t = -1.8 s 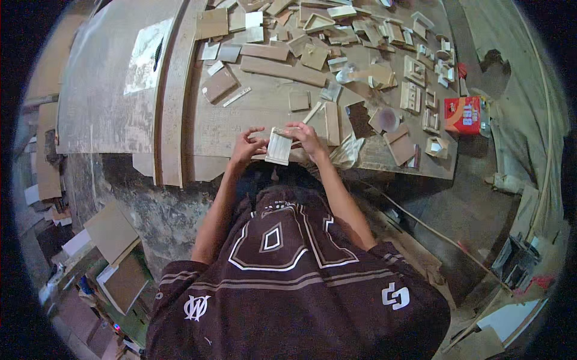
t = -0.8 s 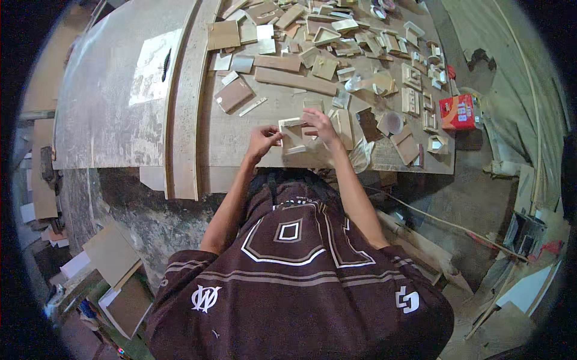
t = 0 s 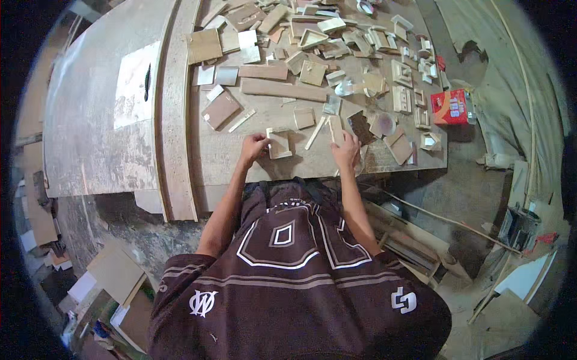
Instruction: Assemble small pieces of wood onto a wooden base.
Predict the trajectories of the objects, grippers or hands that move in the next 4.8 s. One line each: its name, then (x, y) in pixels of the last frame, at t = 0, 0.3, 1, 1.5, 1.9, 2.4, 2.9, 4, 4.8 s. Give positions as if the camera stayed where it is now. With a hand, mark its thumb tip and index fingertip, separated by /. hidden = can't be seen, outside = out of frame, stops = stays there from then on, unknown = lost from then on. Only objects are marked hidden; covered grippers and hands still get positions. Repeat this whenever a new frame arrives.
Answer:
flat rectangular plywood slat: (337, 133) (334, 134) (308, 144) (290, 141) (290, 142) (337, 138) (335, 134) stops
left hand: (270, 141)/(269, 143) (271, 141)/(269, 142) (264, 141)/(261, 137) (260, 142)/(259, 140) (266, 141)/(266, 145) (250, 134)/(246, 133) (238, 129)/(236, 127) (238, 158)/(236, 140) (237, 153)/(235, 142)
right hand: (335, 143)/(344, 133) (335, 143)/(339, 138) (317, 150)/(313, 142) (299, 147)/(295, 139) (300, 146)/(296, 140) (340, 153)/(345, 145) (320, 130)/(326, 127) (265, 92)/(260, 88) (313, 64)/(321, 59)

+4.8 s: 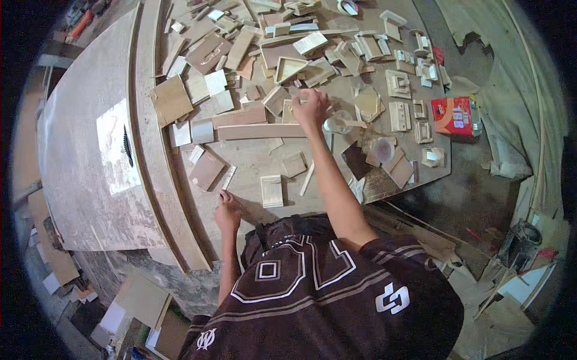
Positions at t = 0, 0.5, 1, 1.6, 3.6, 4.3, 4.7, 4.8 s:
small pale moulded wood block: (324, 108) (324, 108) (327, 106) (331, 104) (283, 229) (270, 230) (276, 229) (275, 228)
left hand: (234, 204)/(230, 193) (235, 204)/(229, 192) (236, 203)/(232, 194) (235, 203)/(232, 194) (269, 236)/(262, 228) (278, 237)/(268, 222) (283, 234)/(275, 227) (282, 233)/(274, 227)
right hand: (296, 99)/(304, 92) (290, 99)/(296, 93) (318, 88)/(318, 82) (338, 100)/(332, 94) (288, 223)/(268, 225) (269, 224)/(273, 218) (273, 217)/(281, 221) (273, 216)/(280, 221)

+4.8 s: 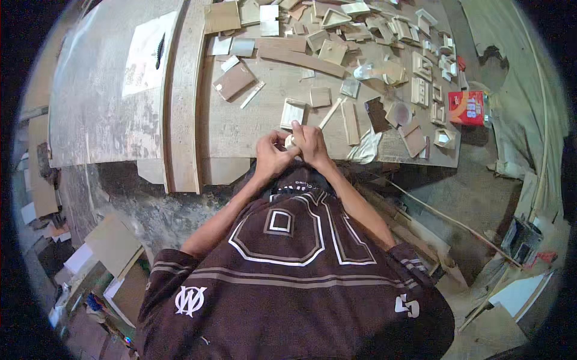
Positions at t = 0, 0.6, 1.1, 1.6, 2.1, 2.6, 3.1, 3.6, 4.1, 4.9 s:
small pale moulded wood block: (290, 141) (257, 138) (248, 112) (241, 94) (241, 78) stops
small brown wood offcut: hidden hidden hidden hidden (299, 43) (282, 88) (284, 106) hidden hidden (274, 70)
left hand: (297, 146)/(289, 142) (250, 135)/(250, 136) (240, 112)/(243, 113) (234, 100)/(237, 101) (235, 85)/(238, 88) (280, 73)/(277, 58) (282, 86)/(282, 92) (247, 86)/(251, 92) stops
right hand: (294, 122)/(297, 138) (315, 70)/(319, 59) (316, 70)/(318, 57) (298, 32)/(302, 29) (301, 32)/(296, 21) (286, 74)/(282, 63) (290, 100)/(290, 79) (412, 46)/(411, 44) (397, 53)/(397, 47) (420, 84)/(417, 80)

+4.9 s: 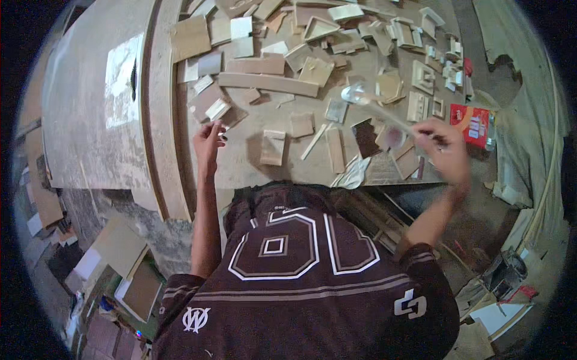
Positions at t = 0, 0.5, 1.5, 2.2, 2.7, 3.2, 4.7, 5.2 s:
thin wooden strip: (389, 117) (286, 151) (283, 150) (283, 151) (286, 151) (285, 150) (289, 146) (290, 143)
left hand: (219, 123)/(222, 126) (248, 148)/(250, 147) (261, 149)/(261, 148) (261, 151)/(261, 149) (263, 150)/(262, 148) (262, 148)/(263, 146) (267, 142)/(264, 141) (267, 140)/(264, 139)
right hand: (412, 135)/(409, 128) (301, 155)/(302, 153) (299, 153)/(300, 150) (299, 154)/(300, 150) (300, 153)/(301, 149) (302, 149)/(303, 145) (306, 147)/(309, 144) (307, 143)/(308, 141)

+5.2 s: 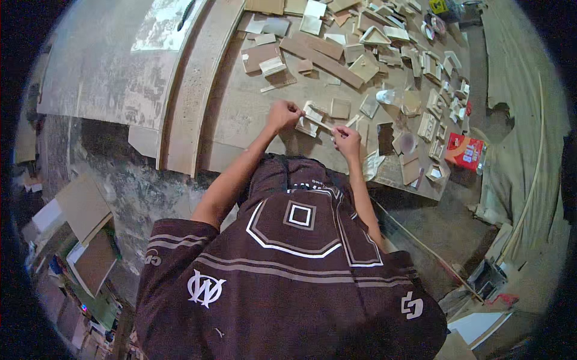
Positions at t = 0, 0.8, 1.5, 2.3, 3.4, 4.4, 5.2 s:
small wooden base assembly with moulded edges: (310, 120) (310, 120) (310, 121) (308, 119) (353, 127) (363, 132) (363, 133)
thin wooden strip: (320, 124) (313, 119) (344, 131) (348, 135) (358, 128) (363, 133) (362, 132)
left hand: (302, 113)/(298, 113) (295, 105)/(296, 105) (316, 121)/(300, 99) (304, 115)/(297, 113) (348, 126)/(347, 113) (358, 134)/(363, 114) (361, 134)/(365, 115)
right hand: (334, 129)/(335, 128) (326, 129)/(327, 127) (347, 144)/(345, 142) (353, 149)/(350, 148) (367, 132)/(359, 127) (371, 134)/(362, 127) (370, 131)/(359, 124)

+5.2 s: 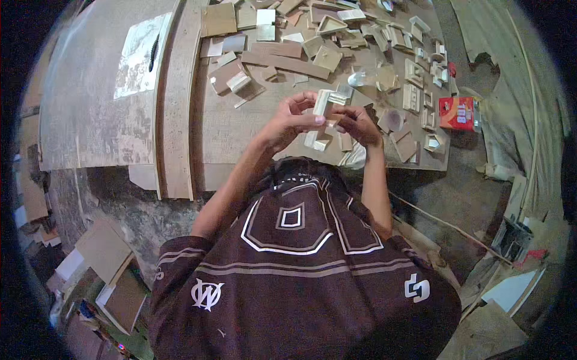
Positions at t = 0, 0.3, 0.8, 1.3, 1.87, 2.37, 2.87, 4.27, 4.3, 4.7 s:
small wooden base assembly with moulded edges: (325, 120) (323, 119) (307, 112) (291, 119) (280, 125) stops
thin wooden strip: (334, 120) (333, 118) (318, 114) (318, 126) (320, 134) (310, 151) (294, 164) (160, 265) (158, 265) (135, 266)
left hand: (322, 121)/(323, 101) (323, 120)/(323, 101) (296, 105)/(304, 101) (283, 111)/(287, 113) (276, 116)/(270, 117) (297, 150)/(295, 153) (291, 167)/(288, 167) (156, 262)/(158, 259) (153, 262)/(155, 260) (128, 262)/(131, 260)
right hand: (340, 117)/(329, 113) (339, 117)/(328, 113) (331, 119)/(325, 116) (334, 134)/(330, 131) (338, 144)/(337, 140) (315, 157)/(315, 146) (298, 170)/(299, 164) (165, 269)/(173, 267) (163, 269)/(171, 268) (137, 271)/(144, 272)

